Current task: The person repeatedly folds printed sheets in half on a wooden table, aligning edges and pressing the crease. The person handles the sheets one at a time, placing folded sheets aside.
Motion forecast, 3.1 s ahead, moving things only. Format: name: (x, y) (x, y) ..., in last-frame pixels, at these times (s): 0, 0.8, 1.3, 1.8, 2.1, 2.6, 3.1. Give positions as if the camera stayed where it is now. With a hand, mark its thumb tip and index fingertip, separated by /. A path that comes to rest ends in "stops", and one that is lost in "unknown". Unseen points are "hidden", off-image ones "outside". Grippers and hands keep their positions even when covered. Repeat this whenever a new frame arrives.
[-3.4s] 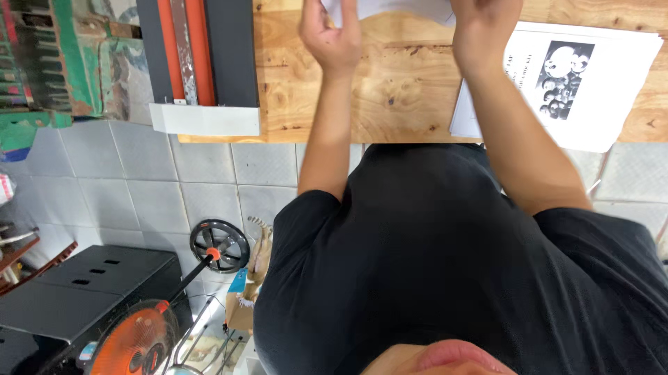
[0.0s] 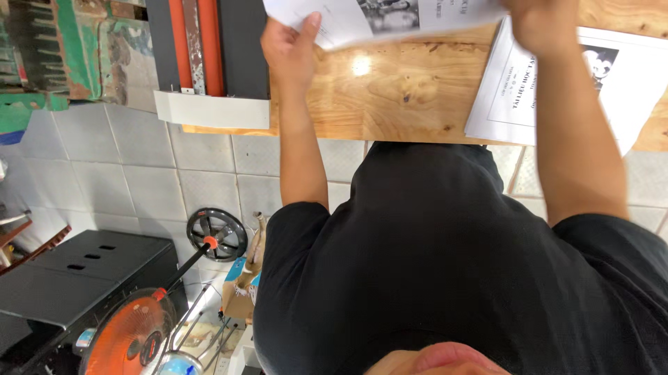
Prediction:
printed paper booklet: (386, 15) (403, 27) (399, 25) (397, 16) (393, 17) (394, 31) (390, 29)
left hand: (317, 20)/(309, 10) (339, 46)/(320, 27) (340, 44)/(320, 25) (334, 42)/(320, 28) (334, 47)/(320, 32) (334, 49)/(311, 27) (329, 49)/(308, 28)

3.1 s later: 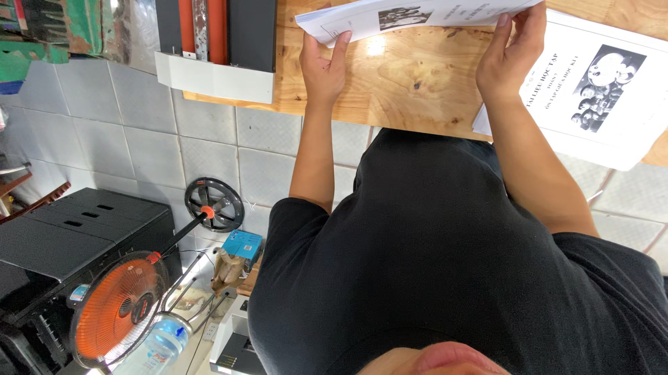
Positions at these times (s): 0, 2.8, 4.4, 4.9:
stack of printed sheets: (590, 89) (590, 89) outside outside
left hand: (347, 33)/(327, 8) outside outside outside
right hand: (509, 15)/outside outside unknown

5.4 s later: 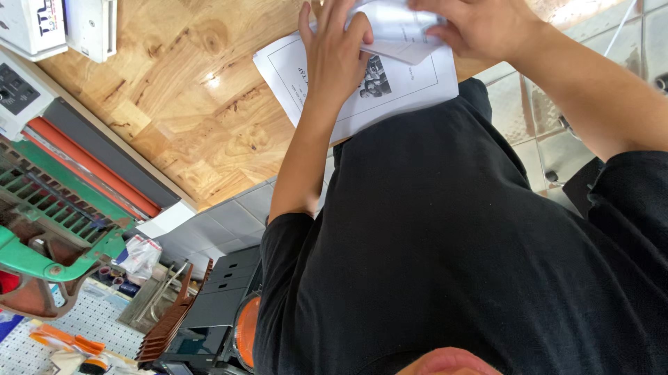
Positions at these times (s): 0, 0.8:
right hand: (431, 36)/(430, 15) (442, 10)/(440, 4)

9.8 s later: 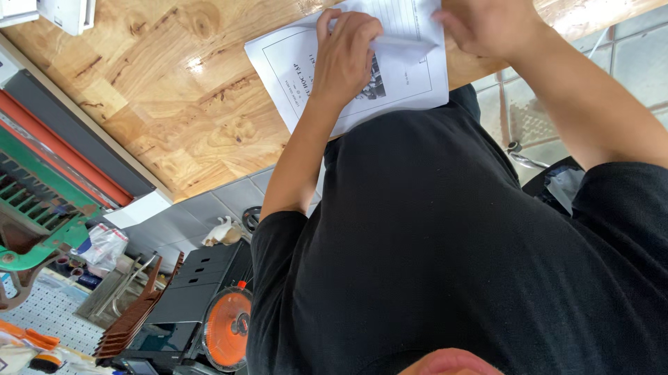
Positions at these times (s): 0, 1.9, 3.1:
left hand: (366, 44)/(377, 33) (380, 40)/(384, 24) (382, 41)/(381, 23)

